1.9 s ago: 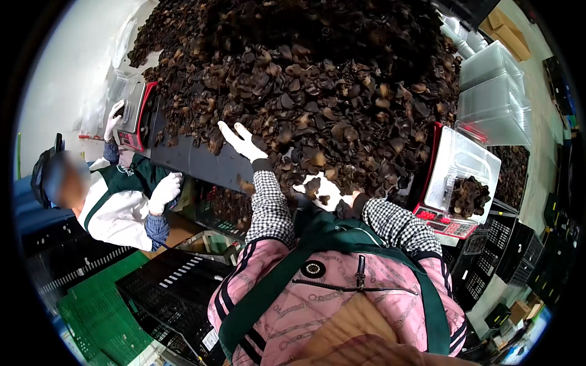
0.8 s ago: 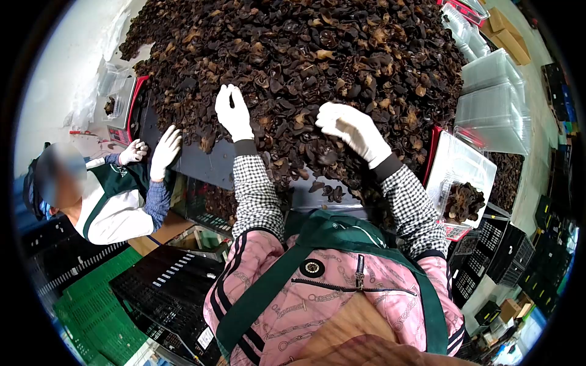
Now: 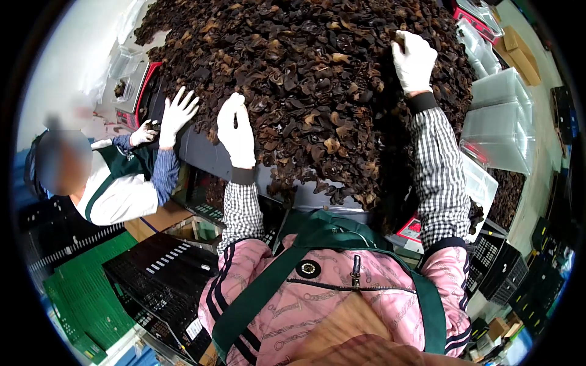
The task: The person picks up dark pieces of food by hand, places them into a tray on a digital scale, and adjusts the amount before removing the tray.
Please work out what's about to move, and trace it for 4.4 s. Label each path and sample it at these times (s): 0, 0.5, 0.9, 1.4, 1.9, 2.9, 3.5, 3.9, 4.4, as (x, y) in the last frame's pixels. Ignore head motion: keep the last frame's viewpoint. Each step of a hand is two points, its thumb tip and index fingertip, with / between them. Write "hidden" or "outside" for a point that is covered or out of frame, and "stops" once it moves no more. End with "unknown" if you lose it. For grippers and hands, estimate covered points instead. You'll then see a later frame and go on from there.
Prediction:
left hand: (242, 106)/(243, 98) (247, 184)/(249, 178) (283, 201)/(261, 172) (307, 177)/(302, 152) (330, 213)/(340, 210) (438, 231)/(445, 221) (439, 160)/(446, 147) (413, 149)/(416, 135) (456, 216)/(463, 206)
right hand: (390, 42)/(396, 36) (332, 175)/(331, 147) (348, 216)/(352, 212) (359, 213)/(358, 207) (370, 223)/(369, 218) (428, 254)/(429, 247) (461, 256)/(464, 248) (473, 250)/(474, 244) (457, 253)/(450, 249)

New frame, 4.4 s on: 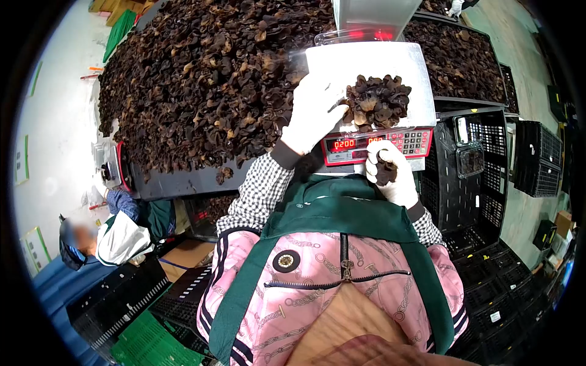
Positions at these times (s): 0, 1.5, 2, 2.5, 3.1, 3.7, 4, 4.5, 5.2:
clear plastic clamshell tray of mushrooms: (374, 91) (374, 91) (374, 91) (374, 91) (370, 94) (367, 94) (376, 101) (375, 107) (378, 92)
small handful of dark mushroom pieces: (386, 172) (402, 183) (404, 189) (400, 197) (416, 173) (429, 152) (436, 141) (423, 149) (443, 151)
left hand: (345, 106)/(343, 90) (381, 96)/(394, 79) (365, 110)/(371, 94) (381, 189)/(391, 172) (349, 106)/(347, 104) (312, 35)/(300, 28) (326, 80)/(332, 69) (341, 139)/(329, 110) (303, 103)/(307, 99)
right hand: (386, 148)/(373, 147) (398, 153)/(390, 161) (399, 163)/(389, 144) (398, 179)/(386, 168) (426, 129)/(427, 117) (402, 121)/(395, 100) (433, 118)/(428, 119) (419, 129)/(415, 133) (443, 126)/(436, 126)

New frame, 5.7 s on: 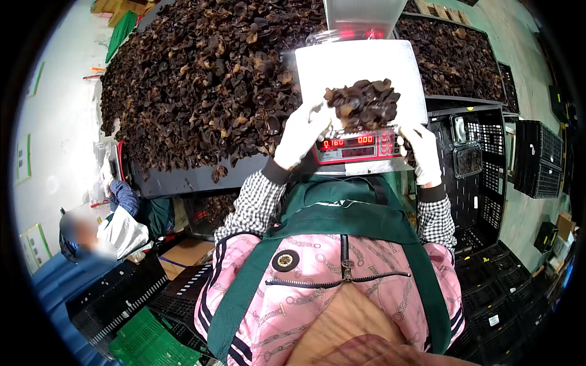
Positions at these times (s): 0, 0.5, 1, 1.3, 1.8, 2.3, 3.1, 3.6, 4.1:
clear plastic clamshell tray of mushrooms: (360, 96) (340, 106) (340, 106) (340, 106) (340, 106) (340, 106) (348, 109) stops
small handful of dark mushroom pieces: (407, 150) (398, 160) (407, 157) (409, 163) (376, 199) (411, 164) (394, 158) (390, 156) (406, 152)
left hand: (328, 119)/(324, 103) (288, 124)/(290, 115) (279, 94)/(278, 87) (290, 85)/(288, 77) (344, 164)/(350, 141) (281, 108)/(271, 92) (305, 114)/(303, 109) (302, 66)/(290, 55) (340, 115)/(341, 91)
right hand: (402, 127)/(397, 131) (393, 137)/(386, 140) (405, 131)/(397, 132) (409, 138)/(400, 138) (362, 173)/(352, 163) (409, 136)/(403, 131) (391, 131)/(386, 132) (386, 128)/(384, 131) (408, 126)/(407, 124)

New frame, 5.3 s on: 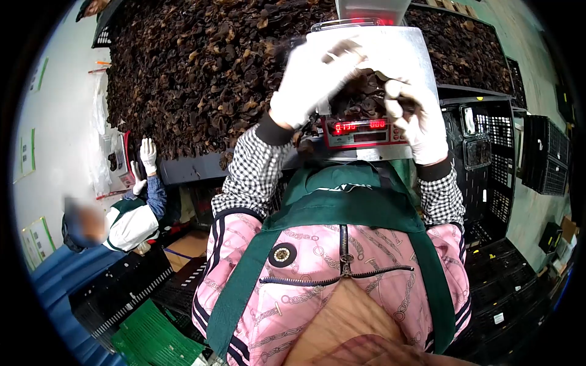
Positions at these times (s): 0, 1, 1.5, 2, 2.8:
small handful of dark mushroom pieces: (407, 108) (424, 129) (446, 118) (427, 139) (412, 143)
left hand: (360, 61)/(354, 35) (389, 83)/(384, 77) (322, 30)/(313, 20) (319, 34)/(305, 30) (328, 122)/(329, 100)
right hand: (406, 84)/(394, 78) (432, 99)/(414, 94) (462, 101)/(446, 102) (432, 115)/(424, 108) (404, 118)/(400, 122)

